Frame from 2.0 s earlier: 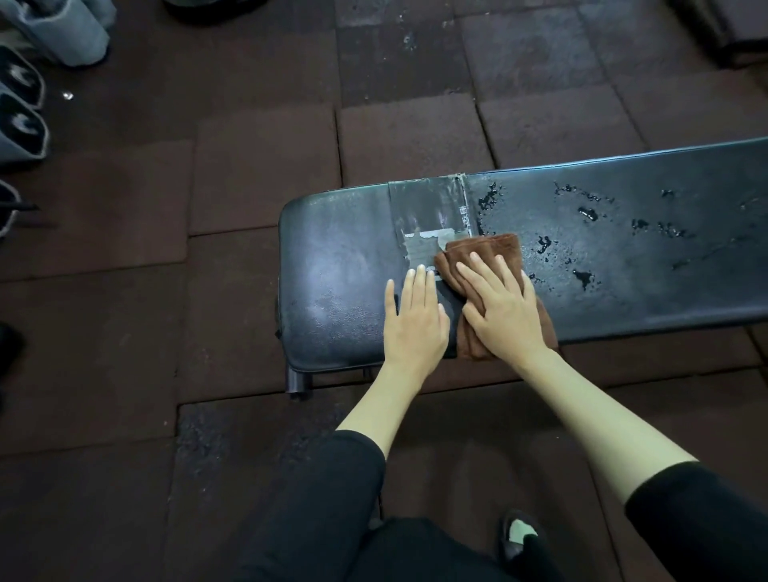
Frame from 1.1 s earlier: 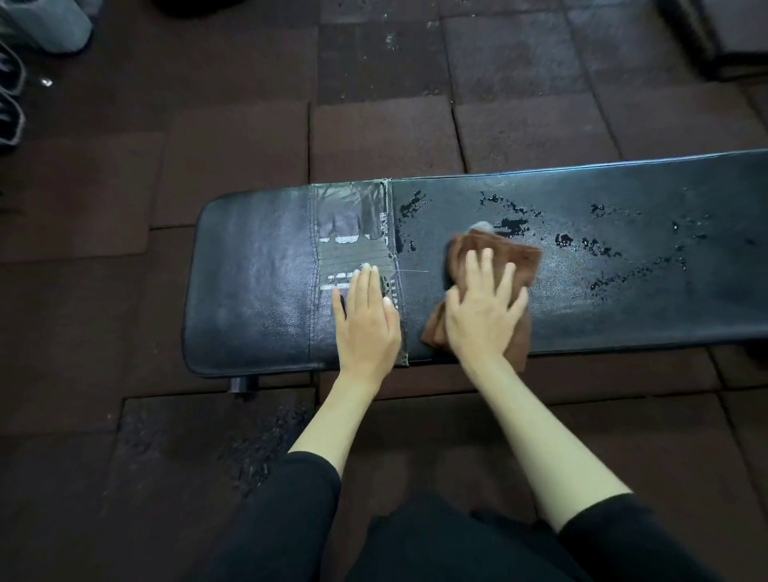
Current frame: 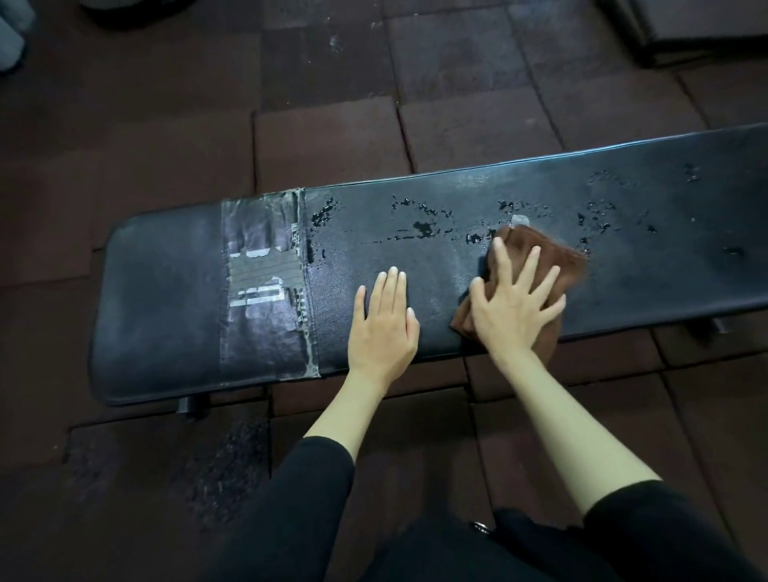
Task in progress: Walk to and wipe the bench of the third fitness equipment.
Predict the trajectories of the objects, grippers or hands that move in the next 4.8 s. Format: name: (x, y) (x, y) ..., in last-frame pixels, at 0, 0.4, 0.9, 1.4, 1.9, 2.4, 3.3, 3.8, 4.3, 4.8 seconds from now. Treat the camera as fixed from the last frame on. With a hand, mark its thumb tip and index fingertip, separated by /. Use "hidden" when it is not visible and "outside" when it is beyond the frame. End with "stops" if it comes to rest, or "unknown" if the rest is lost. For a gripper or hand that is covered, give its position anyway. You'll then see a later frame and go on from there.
brown towel: (521, 288) (506, 292) (504, 298) (592, 288) (623, 273) (663, 275) (604, 282) (688, 273) outside outside
left hand: (407, 312)/(396, 277) (410, 307)/(400, 277) (434, 306)/(428, 274) (523, 301)/(512, 270) (544, 295)/(531, 263) (571, 292)/(552, 262) (553, 295)/(537, 269) (628, 296)/(613, 269) (684, 275)/(662, 245) (724, 261)/(704, 234)
right hand: (477, 284)/(498, 245) (461, 292)/(467, 259) (466, 304)/(461, 280) (566, 299)/(550, 277) (589, 277)/(582, 254) (634, 289)/(617, 267) (579, 307)/(559, 285) (664, 297)/(640, 275) (743, 254)/(726, 236) (762, 272)/(734, 253)

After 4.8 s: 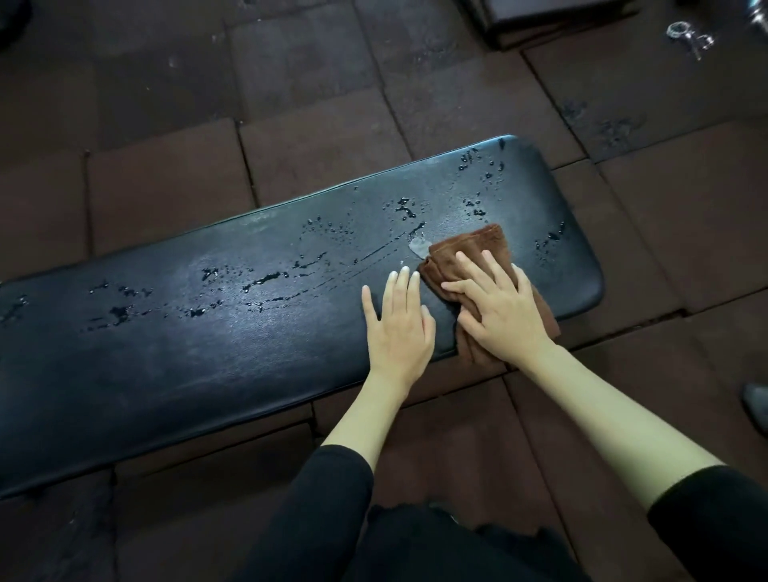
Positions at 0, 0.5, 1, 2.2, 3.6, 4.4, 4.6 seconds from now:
brown towel: (486, 292) (573, 255) (554, 280) (523, 193) (505, 202) (411, 219) (428, 225)
left hand: (420, 308)/(410, 276) (473, 286)/(466, 254) (470, 286)/(461, 255) (423, 242)/(410, 214) (409, 241)/(393, 217) (366, 275)/(352, 247) (328, 291)/(313, 263)
right hand: (462, 311)/(449, 290) (549, 255)/(549, 231) (529, 291)/(519, 266) (492, 186)/(521, 150) (479, 207)/(482, 168) (382, 226)/(385, 184) (405, 236)/(400, 198)

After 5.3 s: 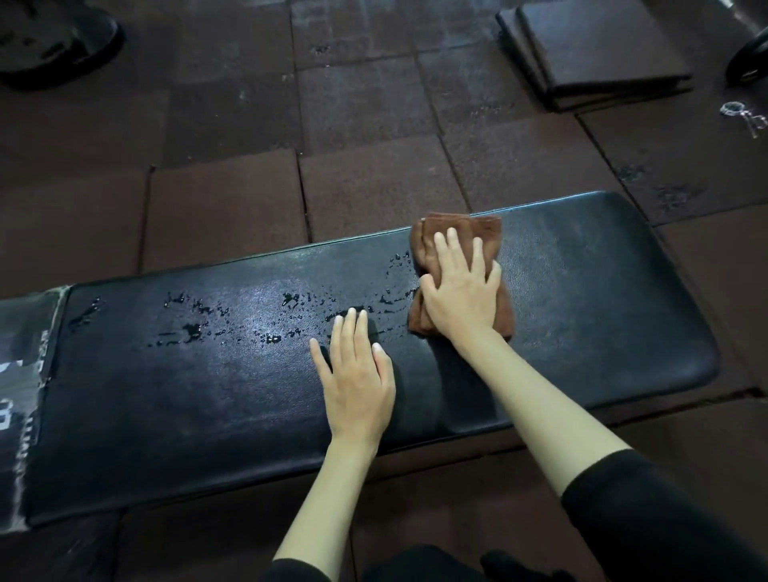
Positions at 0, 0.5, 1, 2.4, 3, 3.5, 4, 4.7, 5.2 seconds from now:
brown towel: (460, 276) (525, 272) (416, 273) (302, 339) (356, 324) (258, 311) (295, 317) (187, 317) (112, 324)
left hand: (373, 347)/(358, 315) (369, 345)/(354, 314) (302, 374)/(287, 337) (224, 385)/(212, 352) (192, 386)/(178, 351) (171, 386)/(156, 357) (161, 388)/(155, 356) (61, 404)/(46, 378) (24, 417)/(19, 398)
right hand: (426, 275)/(440, 234) (495, 272)/(508, 233) (381, 270)/(398, 229) (274, 360)/(277, 317) (322, 319)/(348, 278) (220, 314)/(241, 268) (264, 324)/(279, 278) (149, 321)/(167, 274) (65, 336)/(85, 289)

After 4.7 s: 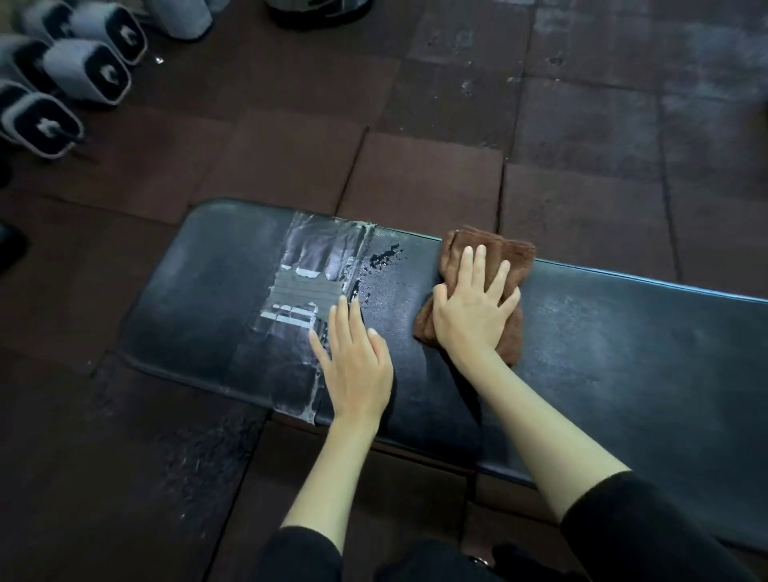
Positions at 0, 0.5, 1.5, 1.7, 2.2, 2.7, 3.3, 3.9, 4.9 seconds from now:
brown towel: (476, 295) (408, 274) (382, 291) (389, 264) (371, 314) (424, 267) (386, 325) (414, 326) (382, 339)
left hand: (371, 331)/(352, 300) (333, 327)/(320, 307) (309, 330)/(303, 298) (303, 329)/(298, 298) (280, 337)/(288, 301) (309, 331)/(303, 294) (301, 332)/(301, 298) (287, 331)/(290, 299) (270, 350)/(278, 316)
right hand: (443, 286)/(473, 249) (373, 270)/(397, 235) (350, 293)/(372, 261) (358, 263)/(380, 228) (338, 323)/(345, 289) (393, 264)/(399, 229) (357, 348)/(351, 314) (379, 335)/(371, 302) (349, 355)/(339, 318)

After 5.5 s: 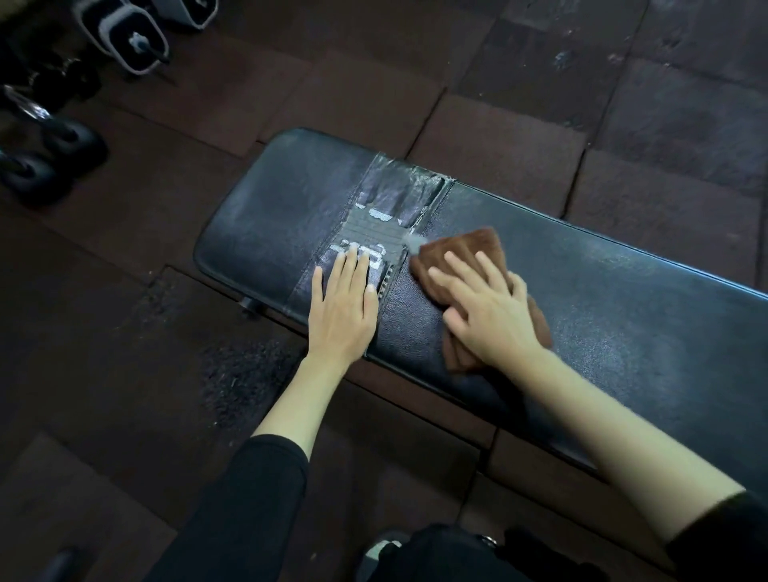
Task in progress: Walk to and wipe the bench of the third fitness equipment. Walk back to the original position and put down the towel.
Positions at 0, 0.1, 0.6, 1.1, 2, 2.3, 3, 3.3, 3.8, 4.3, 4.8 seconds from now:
brown towel: (476, 299) (503, 267) (493, 288) (460, 324) hidden hidden hidden hidden hidden hidden hidden
left hand: (368, 286)/(361, 250) (370, 288)/(360, 253) (368, 288)/(360, 251) (344, 293)/(340, 259) outside unknown
right hand: (447, 315)/(432, 279) (470, 274)/(465, 237) (458, 291)/(456, 251) (451, 323)/(442, 277) unknown

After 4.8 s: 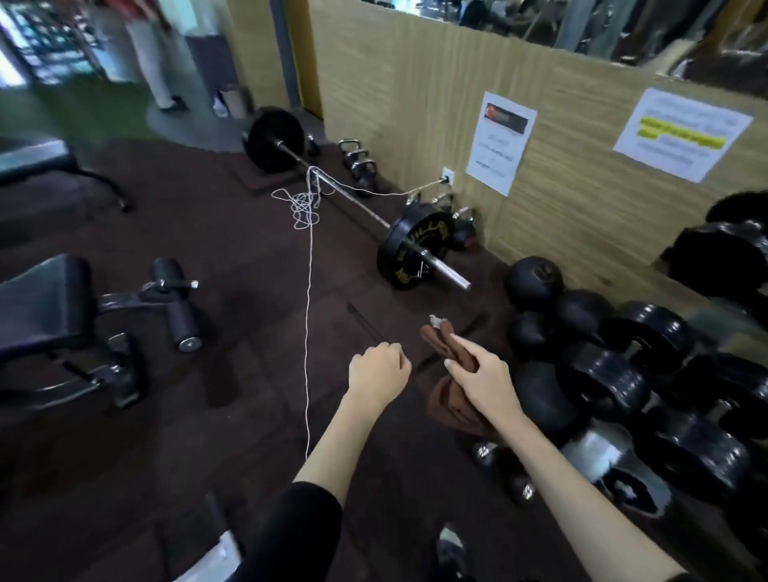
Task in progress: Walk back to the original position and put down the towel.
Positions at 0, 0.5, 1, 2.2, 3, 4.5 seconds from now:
brown towel: (454, 377) (421, 274) (352, 201) (219, 107) (176, 70) (126, 29)
left hand: (403, 353)/(397, 356) (380, 269)/(374, 276) (317, 200)/(314, 209) (192, 108)/(193, 117) (154, 68)/(155, 75) (109, 27)/(111, 33)
right hand: (446, 363)/(448, 335) (413, 269)/(408, 251) (342, 196)/(339, 184) (211, 104)/(208, 97) (169, 66)/(166, 61) (122, 27)/(120, 24)

